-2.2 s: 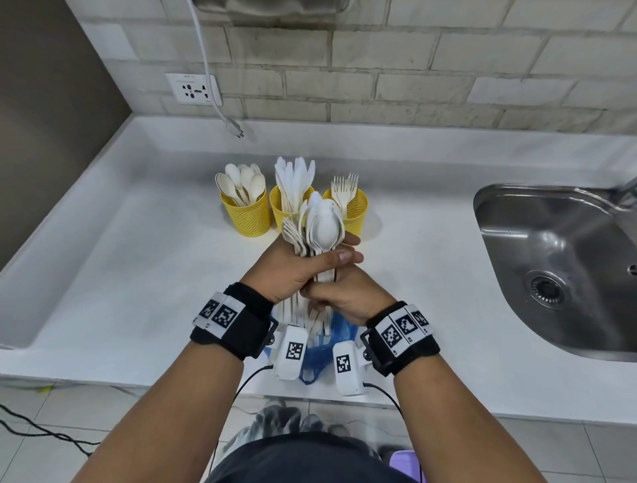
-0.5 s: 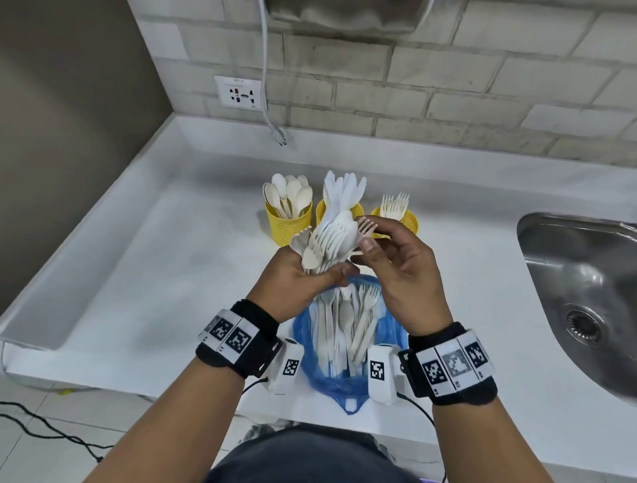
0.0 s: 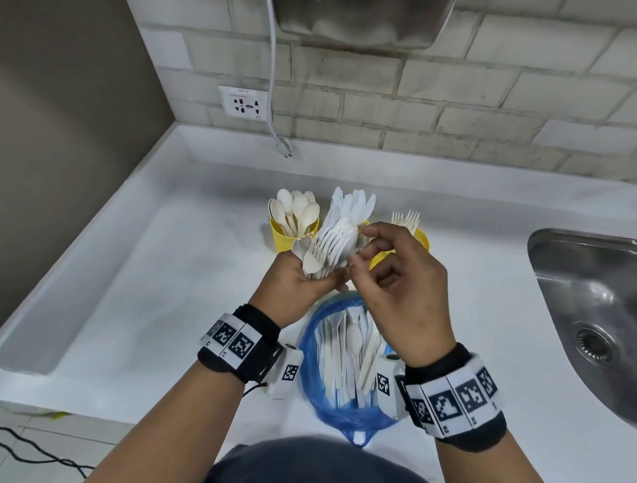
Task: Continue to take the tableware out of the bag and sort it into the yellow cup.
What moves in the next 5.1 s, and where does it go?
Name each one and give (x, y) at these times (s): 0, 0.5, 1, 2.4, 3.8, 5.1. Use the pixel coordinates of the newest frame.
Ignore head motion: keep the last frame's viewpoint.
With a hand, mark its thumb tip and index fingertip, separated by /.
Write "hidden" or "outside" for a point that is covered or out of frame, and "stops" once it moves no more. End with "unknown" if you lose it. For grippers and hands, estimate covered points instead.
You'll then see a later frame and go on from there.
bunch of white plastic spoons: hidden hidden hidden (408, 235) (398, 246) (421, 208)
left hand: (345, 268)/(351, 252) (353, 260)/(357, 242) (352, 265)/(354, 249) (344, 253)/(344, 257) (345, 251)/(343, 266) (352, 251)/(350, 262)
right hand: (352, 257)/(363, 232) (350, 246)/(359, 216) (347, 245)/(364, 220) (428, 202)/(419, 213) (382, 227)/(386, 227) (396, 192)/(396, 207)

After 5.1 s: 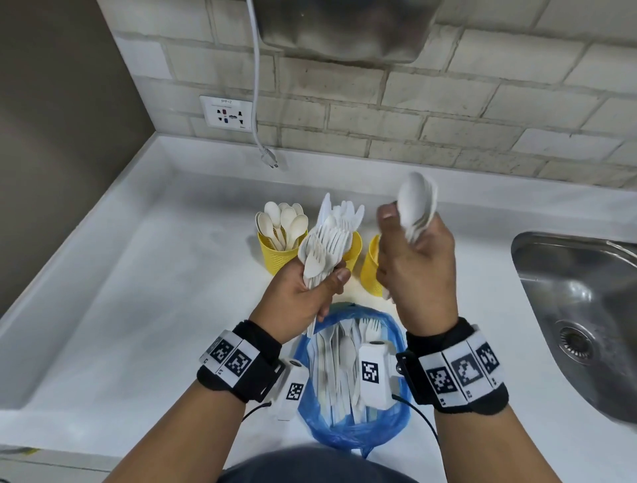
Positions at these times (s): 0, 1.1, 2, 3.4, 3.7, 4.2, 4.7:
bunch of mixed white plastic cutlery: (321, 254) (324, 267) (318, 267) (324, 251) (327, 256) (321, 260) (308, 256)
bunch of white plastic spoons: (412, 224) (383, 244) (374, 249) (374, 259) (365, 269) (393, 245) (371, 238)
left hand: (343, 267)/(342, 278) (340, 268)/(345, 298) (337, 273)/(339, 288) (337, 265)/(340, 271) (340, 270)/(346, 263) (352, 282)/(350, 274) (343, 279)/(332, 275)
right hand: (387, 208)/(387, 223) (362, 241)/(359, 243) (346, 249)/(350, 252) (350, 250)/(353, 248) (356, 253)/(356, 259) (385, 234)/(380, 239) (368, 232)/(352, 237)

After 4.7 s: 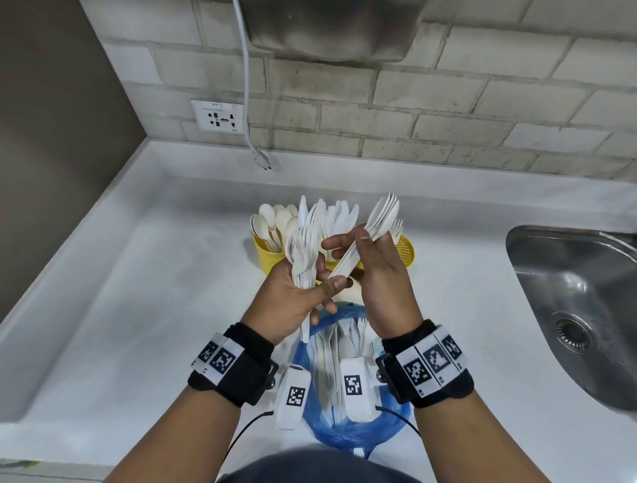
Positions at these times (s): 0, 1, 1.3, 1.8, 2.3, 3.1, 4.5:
bunch of mixed white plastic cutlery: (304, 257) (261, 247) (263, 245) (274, 246) (303, 278) (332, 276) (386, 259)
bunch of white plastic spoons: (366, 237) (304, 205) (294, 210) (288, 220) (281, 229) stops
bunch of white plastic forks: hidden hidden hidden hidden hidden (410, 271) (426, 246)
left hand: (340, 279)/(329, 275) (282, 253)/(293, 252) (282, 252)/(296, 251) (289, 253)/(306, 252) (323, 280)/(334, 305) (351, 287)/(352, 304) (404, 270)/(413, 234)
right hand: (362, 231)/(347, 237) (293, 213)/(301, 215) (286, 222)/(295, 223) (319, 218)/(307, 214) (329, 246)/(333, 254) (377, 269)/(381, 274) (408, 244)/(399, 234)

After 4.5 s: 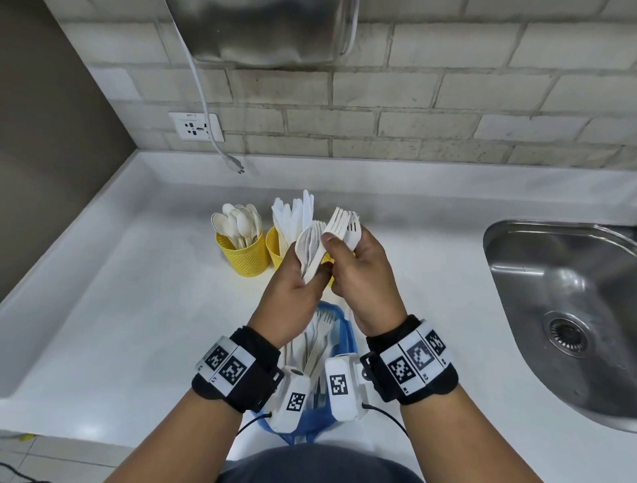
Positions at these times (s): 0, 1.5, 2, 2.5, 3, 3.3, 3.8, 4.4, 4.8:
bunch of white plastic forks: (346, 237) (361, 250) (366, 243) (358, 240) (366, 236) (354, 234) (372, 218) (403, 229) (390, 244)
left hand: (329, 261)/(336, 226) (328, 256)/(336, 269) (329, 254)/(328, 288) (327, 251)/(333, 273) (332, 253)/(335, 277) (320, 255)/(323, 235) (329, 253)/(321, 227) (323, 252)/(319, 233) (324, 252)/(320, 236)
right hand: (327, 235)/(320, 226) (332, 245)/(328, 248) (335, 241)/(335, 242) (328, 238)/(325, 243) (336, 230)/(333, 242) (315, 238)/(338, 242) (353, 204)/(348, 210) (412, 196)/(404, 194) (413, 196)/(377, 215)

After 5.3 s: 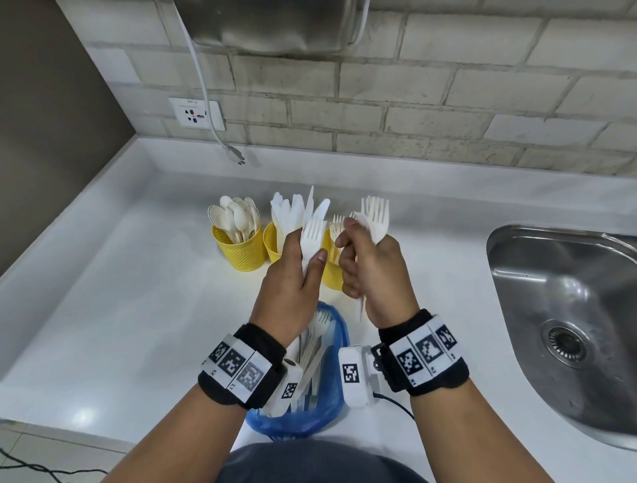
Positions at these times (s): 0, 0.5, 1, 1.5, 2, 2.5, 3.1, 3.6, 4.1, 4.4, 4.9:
bunch of mixed white plastic cutlery: (312, 244) (311, 242) (317, 241) (308, 230) (312, 226) (303, 223) (313, 236) (328, 240) (330, 241) (317, 239) (318, 234)
bunch of white plastic forks: (371, 237) (353, 238) (366, 247) (361, 242) (359, 242) (369, 245) (381, 232) (385, 228) (375, 240) (372, 253) (395, 230)
left hand: (321, 252)/(315, 234) (320, 253)/(311, 247) (312, 254)/(324, 254) (319, 244)/(321, 246) (322, 243)/(328, 243) (312, 239)/(315, 261) (342, 277)/(318, 275) (347, 277)/(324, 285) (354, 281)/(340, 280) (354, 284)/(328, 276) (313, 251)/(324, 274)
right hand: (347, 222)/(344, 248) (310, 247)/(327, 258) (332, 240)/(339, 242) (325, 234)/(322, 236) (328, 226)/(325, 233) (361, 214)/(352, 226) (356, 201)/(348, 235) (356, 208)/(359, 244) (350, 217)/(345, 243) (345, 227)/(354, 252) (367, 216)/(360, 247)

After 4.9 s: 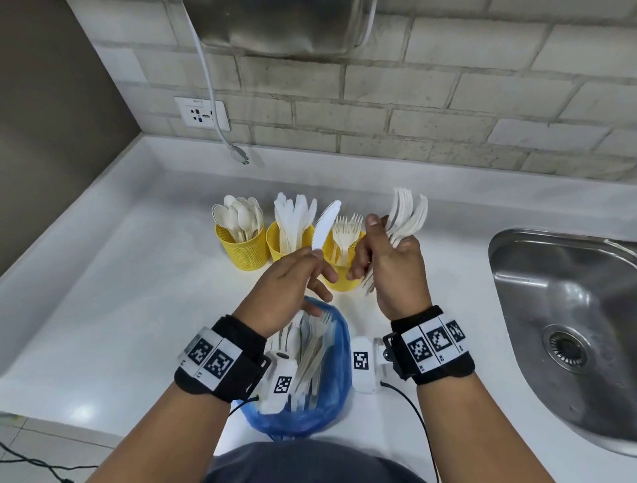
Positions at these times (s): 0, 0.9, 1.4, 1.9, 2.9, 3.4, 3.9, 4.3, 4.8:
bunch of mixed white plastic cutlery: (321, 234) (282, 202) (297, 215) hidden hidden hidden hidden hidden hidden
bunch of white plastic forks: (398, 231) (398, 199) (348, 223) (352, 234) stops
left hand: (316, 251)/(327, 274) (293, 211)/(295, 205) (303, 230)/(290, 206) (287, 255)/(284, 242) (286, 255)/(287, 253) (287, 258)/(286, 244) (294, 350)/(296, 342) (279, 380)/(273, 385) (283, 356)/(254, 364)
right hand: (370, 217)/(363, 248) (385, 198)/(379, 206) (334, 219)/(342, 206) (369, 248)/(367, 232) (349, 266)/(351, 263) (351, 266)/(353, 257) (326, 317)/(324, 315) (307, 365)/(309, 370) (307, 356)/(327, 378)

